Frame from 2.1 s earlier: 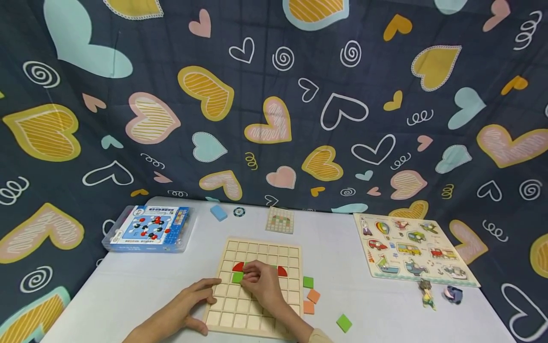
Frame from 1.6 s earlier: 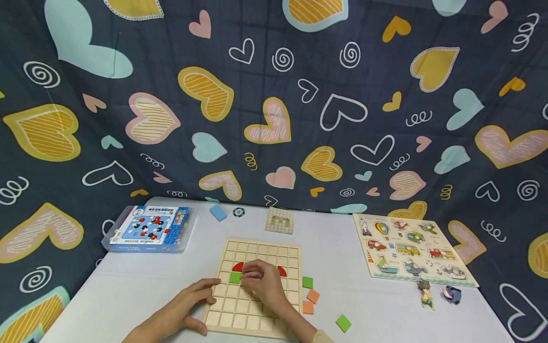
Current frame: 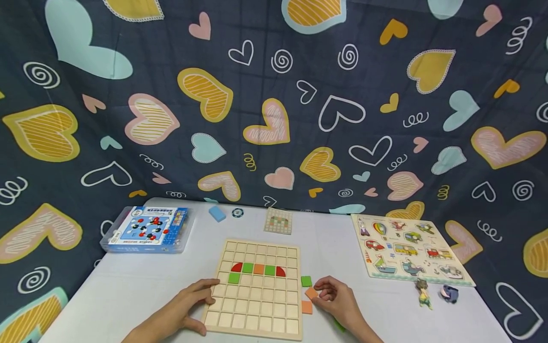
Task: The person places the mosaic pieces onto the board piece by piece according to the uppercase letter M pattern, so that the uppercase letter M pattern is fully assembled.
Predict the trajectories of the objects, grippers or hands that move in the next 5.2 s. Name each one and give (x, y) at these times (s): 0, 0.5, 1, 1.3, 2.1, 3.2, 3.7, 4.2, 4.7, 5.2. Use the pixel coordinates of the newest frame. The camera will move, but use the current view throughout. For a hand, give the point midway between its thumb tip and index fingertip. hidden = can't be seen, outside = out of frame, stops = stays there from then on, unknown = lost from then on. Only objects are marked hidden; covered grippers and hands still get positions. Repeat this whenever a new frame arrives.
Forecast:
orange square tile: (312, 294) (316, 289) (315, 289) (304, 287) (264, 290) (239, 292) (236, 291) (231, 291) stops
right hand: (310, 293) (314, 290) (314, 288) (305, 287) (263, 288) (237, 291) (234, 290) (232, 288) (260, 286) (296, 276)

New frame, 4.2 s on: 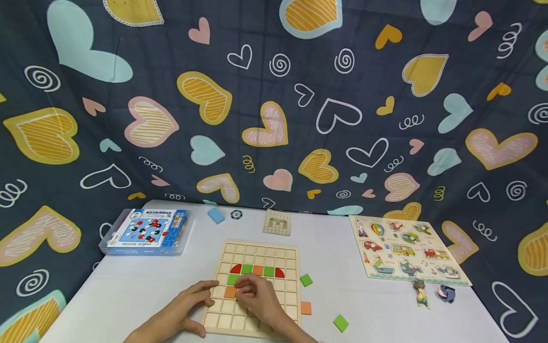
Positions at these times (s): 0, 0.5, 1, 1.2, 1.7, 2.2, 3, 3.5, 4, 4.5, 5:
green square tile: (306, 280) (306, 280) (306, 280) (306, 280) (306, 277) (307, 282) (310, 278) (296, 279) (273, 280) (264, 281) (261, 281)
right hand: (231, 289) (259, 287) (295, 276) (306, 283) (311, 285) (307, 279) (310, 277) (296, 280) (273, 280) (264, 281) (260, 279)

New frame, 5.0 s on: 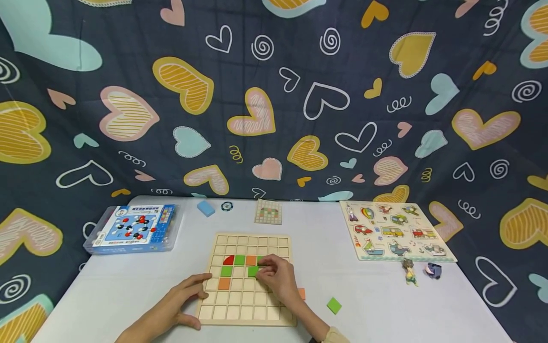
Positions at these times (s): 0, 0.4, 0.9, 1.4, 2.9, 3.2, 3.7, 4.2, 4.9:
green square tile: (334, 306) (334, 306) (334, 306) (334, 306) (298, 274) (285, 272) (278, 272) (273, 272) (273, 273)
right hand: (253, 270) (255, 269) (309, 278) (332, 301) (298, 273) (285, 272) (277, 272) (274, 271) (300, 289)

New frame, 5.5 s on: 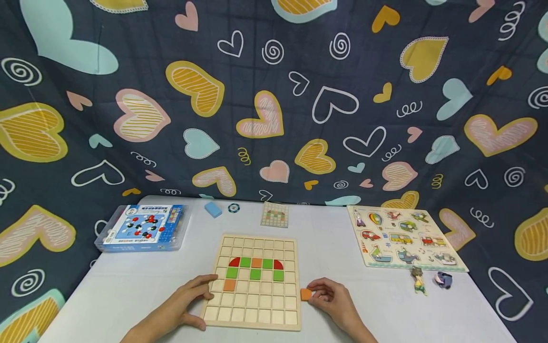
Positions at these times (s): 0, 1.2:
orange square tile: (306, 294) (286, 287)
right hand: (305, 294) (283, 287)

